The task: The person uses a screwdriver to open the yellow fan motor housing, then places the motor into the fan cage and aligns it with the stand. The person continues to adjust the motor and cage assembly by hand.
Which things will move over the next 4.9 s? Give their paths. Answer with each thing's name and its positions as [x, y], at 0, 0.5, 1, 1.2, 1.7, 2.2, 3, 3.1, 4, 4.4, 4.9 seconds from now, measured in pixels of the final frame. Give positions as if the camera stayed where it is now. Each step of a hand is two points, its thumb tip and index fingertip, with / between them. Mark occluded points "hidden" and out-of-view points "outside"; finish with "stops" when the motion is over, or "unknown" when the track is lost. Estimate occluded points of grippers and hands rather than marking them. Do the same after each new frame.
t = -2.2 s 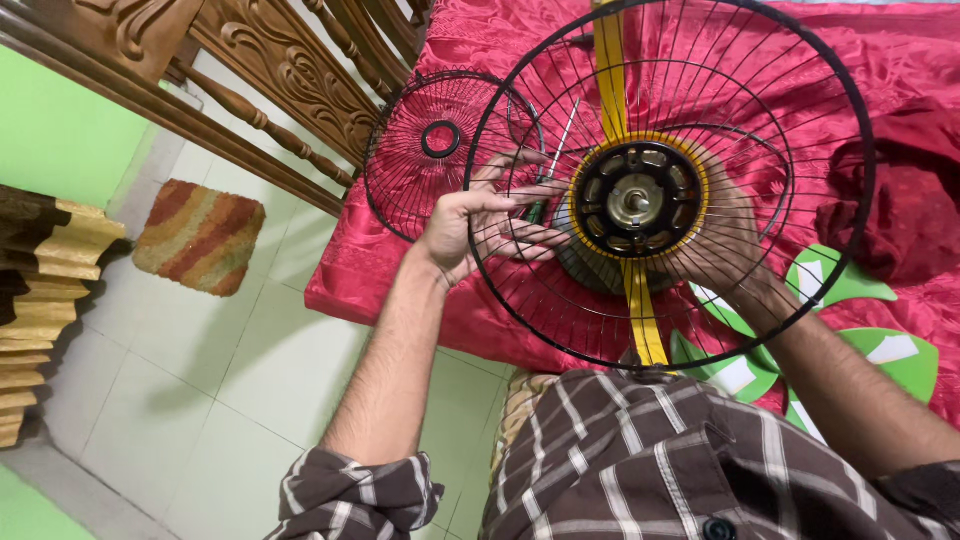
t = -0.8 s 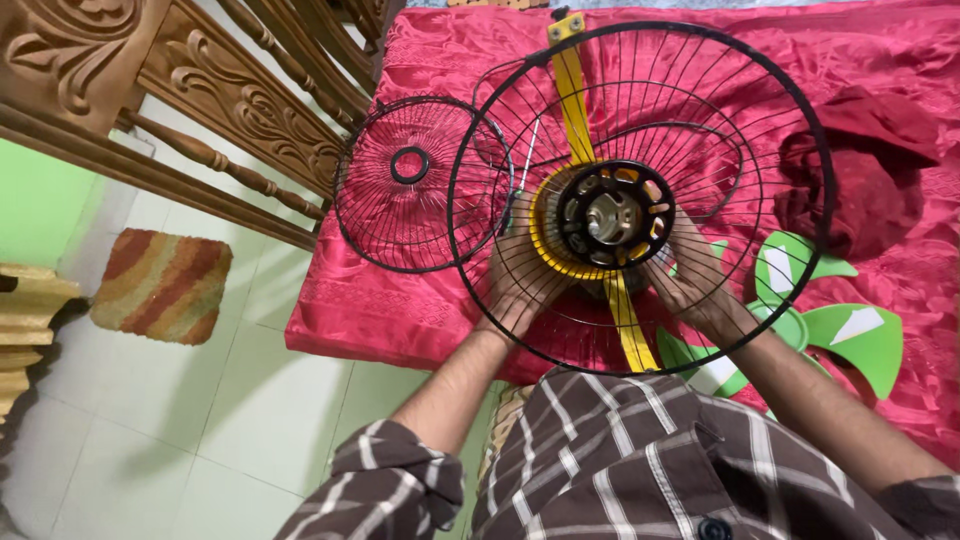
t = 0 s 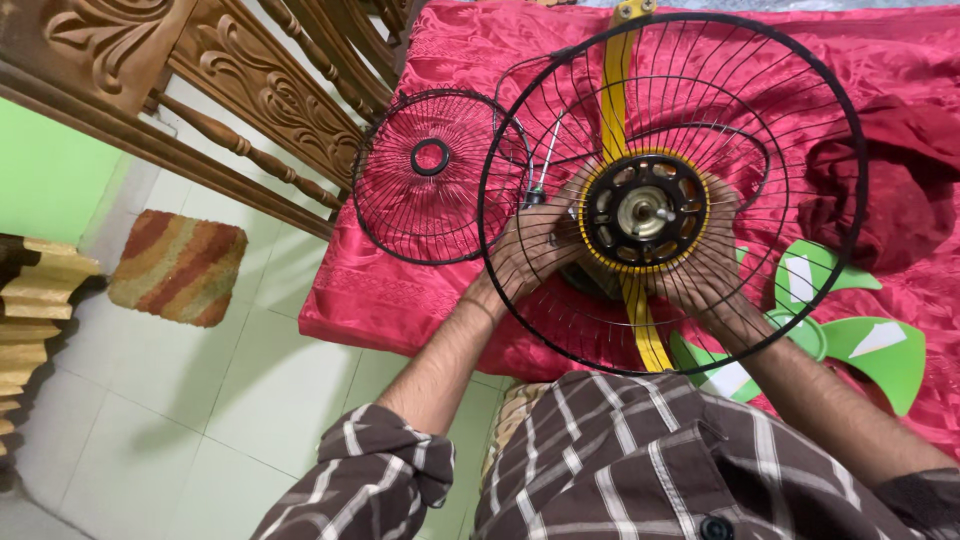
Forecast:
left hand: [592, 245]/[595, 217] [586, 240]/[591, 177] [581, 248]/[581, 192] [580, 253]/[570, 178] [589, 249]/[584, 182] [523, 223]/[546, 205] [512, 214]/[533, 192] [515, 215]/[533, 192] [515, 214]/[532, 192] [513, 218]/[531, 199] [511, 222]/[527, 200]
right hand: [703, 186]/[663, 176] [679, 189]/[650, 165] [689, 169]/[640, 165] [698, 184]/[650, 170] [643, 255]/[658, 169] [625, 256]/[667, 163] [621, 265]/[671, 165] [620, 267]/[670, 166] [618, 265]/[673, 163] [613, 270]/[675, 161] [615, 276]/[671, 167]

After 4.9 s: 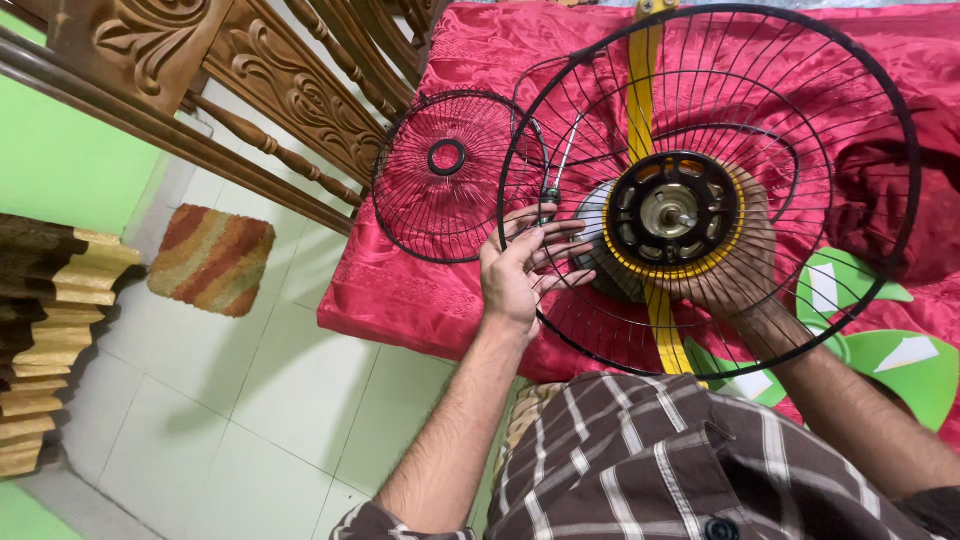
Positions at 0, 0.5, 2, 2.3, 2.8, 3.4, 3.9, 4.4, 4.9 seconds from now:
yellow fan motor assembly with black wire cage: [672, 212] [673, 212] [687, 215] [682, 217] [707, 219] [670, 227] [663, 231] [649, 227] [655, 230]
left hand: [533, 229]/[550, 207] [527, 216]/[554, 206] [636, 258]/[656, 160] [664, 256]/[672, 172] [676, 263]/[679, 186] [664, 283]/[657, 183] [660, 273]/[666, 210] [582, 233]/[600, 232] [611, 223]/[631, 222]
right hand: [637, 286]/[698, 178] [649, 286]/[700, 183] [741, 180]/[680, 179] [752, 185]/[687, 179] outside/[829, 164] [725, 200]/[695, 193] [704, 183]/[673, 202] [712, 141]/[649, 174] [710, 173]/[660, 189]

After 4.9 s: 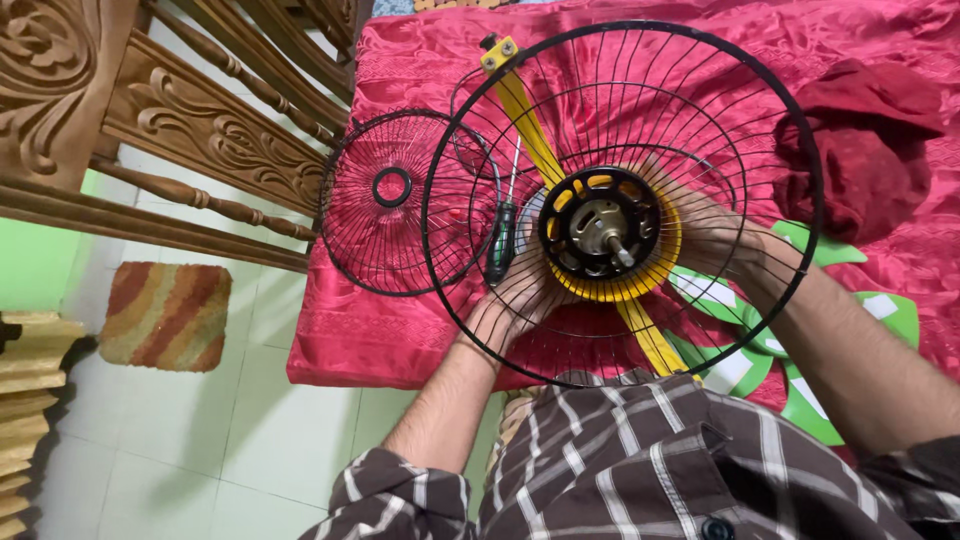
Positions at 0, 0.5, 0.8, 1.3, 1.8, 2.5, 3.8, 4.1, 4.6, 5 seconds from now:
left hand: [559, 225]/[579, 220] [551, 219]/[562, 207] [546, 223]/[567, 206] [543, 201]/[575, 199] [547, 199]/[593, 214] [546, 260]/[561, 226] [608, 250]/[551, 160] [594, 229]/[554, 157] [600, 234]/[565, 159] [607, 239]/[571, 159]
right hand: [647, 164]/[600, 185] [655, 190]/[621, 180] [662, 198]/[629, 198] [652, 176]/[617, 186] [662, 184]/[625, 181] [664, 230]/[641, 179] [763, 154]/[735, 110] [758, 145]/[731, 118] [767, 159]/[740, 119] [763, 157]/[735, 119]

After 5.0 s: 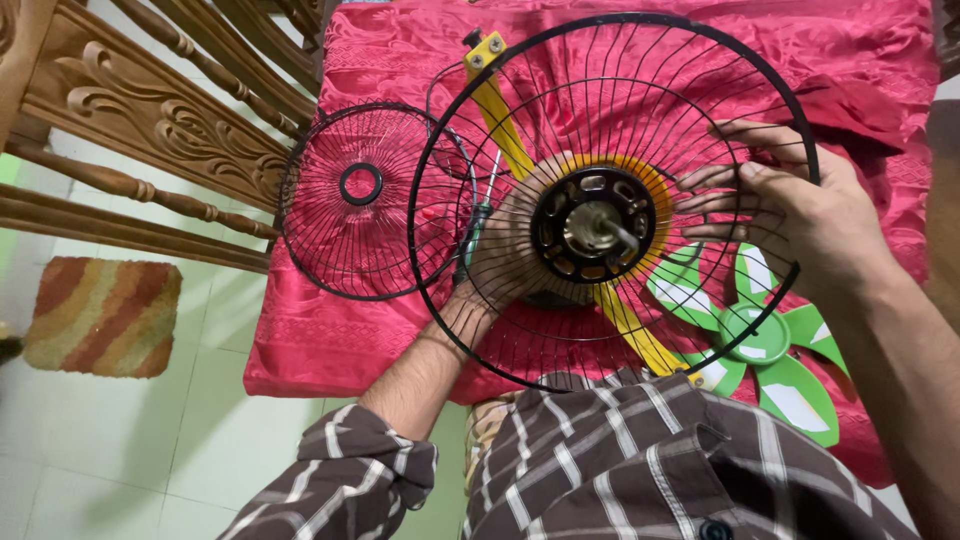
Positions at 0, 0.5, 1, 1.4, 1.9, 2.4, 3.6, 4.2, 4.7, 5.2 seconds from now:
left hand: [593, 250]/[559, 167] [592, 267]/[542, 172] [592, 254]/[544, 170] [595, 289]/[559, 181] [362, 191]/[420, 141] [430, 191]/[477, 158] [435, 195]/[490, 174] [438, 187]/[490, 170] stops
right hand: [754, 173]/[727, 133] [754, 175]/[729, 138] [646, 142]/[591, 171] [628, 156]/[587, 178] [631, 163]/[592, 185] [623, 166]/[590, 183] [627, 161]/[589, 181] [627, 175]/[595, 191] [626, 186]/[601, 199] [625, 183]/[595, 196]

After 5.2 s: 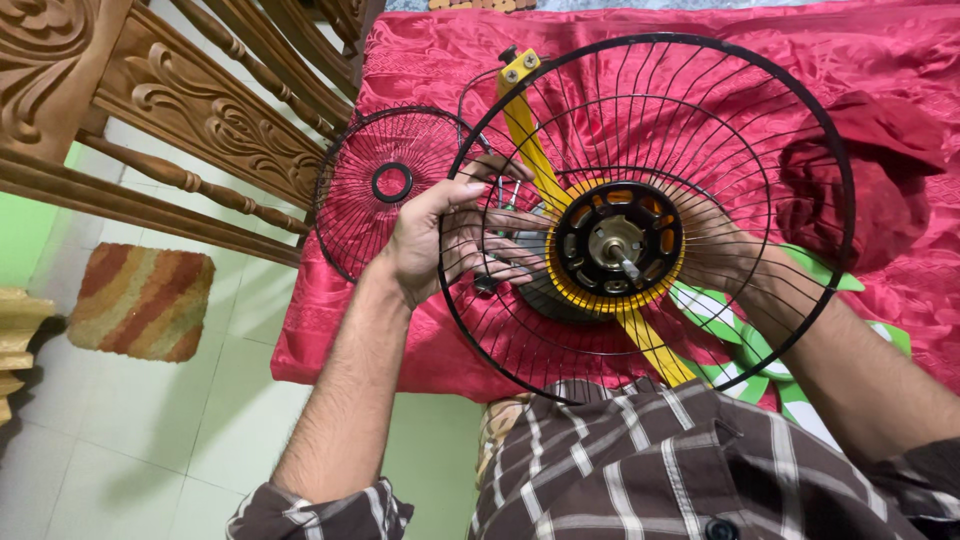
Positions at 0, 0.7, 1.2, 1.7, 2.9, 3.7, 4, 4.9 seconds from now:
left hand: [473, 182]/[522, 172] [470, 189]/[515, 172] [478, 194]/[487, 174] [419, 192]/[492, 186] [597, 270]/[588, 180] [596, 284]/[614, 182] [582, 287]/[612, 177] [612, 272]/[575, 167]
right hand: [653, 192]/[622, 203] [659, 180]/[618, 194] [661, 186]/[624, 196] [662, 193]/[629, 196] [848, 201]/[745, 188] [784, 214]/[863, 194] [559, 273]/[663, 204] [570, 269]/[678, 197]

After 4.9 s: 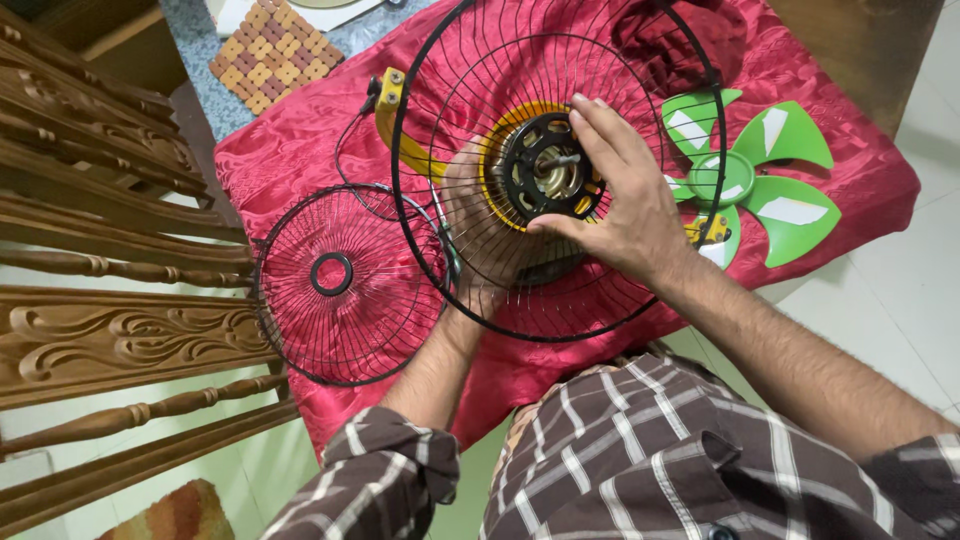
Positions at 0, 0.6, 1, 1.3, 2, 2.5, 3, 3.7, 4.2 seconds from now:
yellow fan motor assembly with black wire cage: [547, 166] [550, 164] [547, 166] [542, 173] [544, 179] [543, 180] [542, 196] [531, 214] [535, 211]
left hand: [567, 211]/[475, 148] [582, 189]/[495, 157] [580, 192]/[517, 149] [572, 193]/[505, 155] [586, 214]/[514, 164] [566, 220]/[479, 162] [580, 248]/[500, 157] [452, 231]/[463, 223] [441, 219]/[454, 208]
right hand: [534, 231]/[575, 109] [533, 229]/[575, 111] [531, 232]/[572, 114] [563, 245]/[570, 120] [578, 255]/[571, 116] [775, 123]/[759, 111] [582, 246]/[552, 161] [539, 181]/[511, 175] [538, 206]/[512, 190]

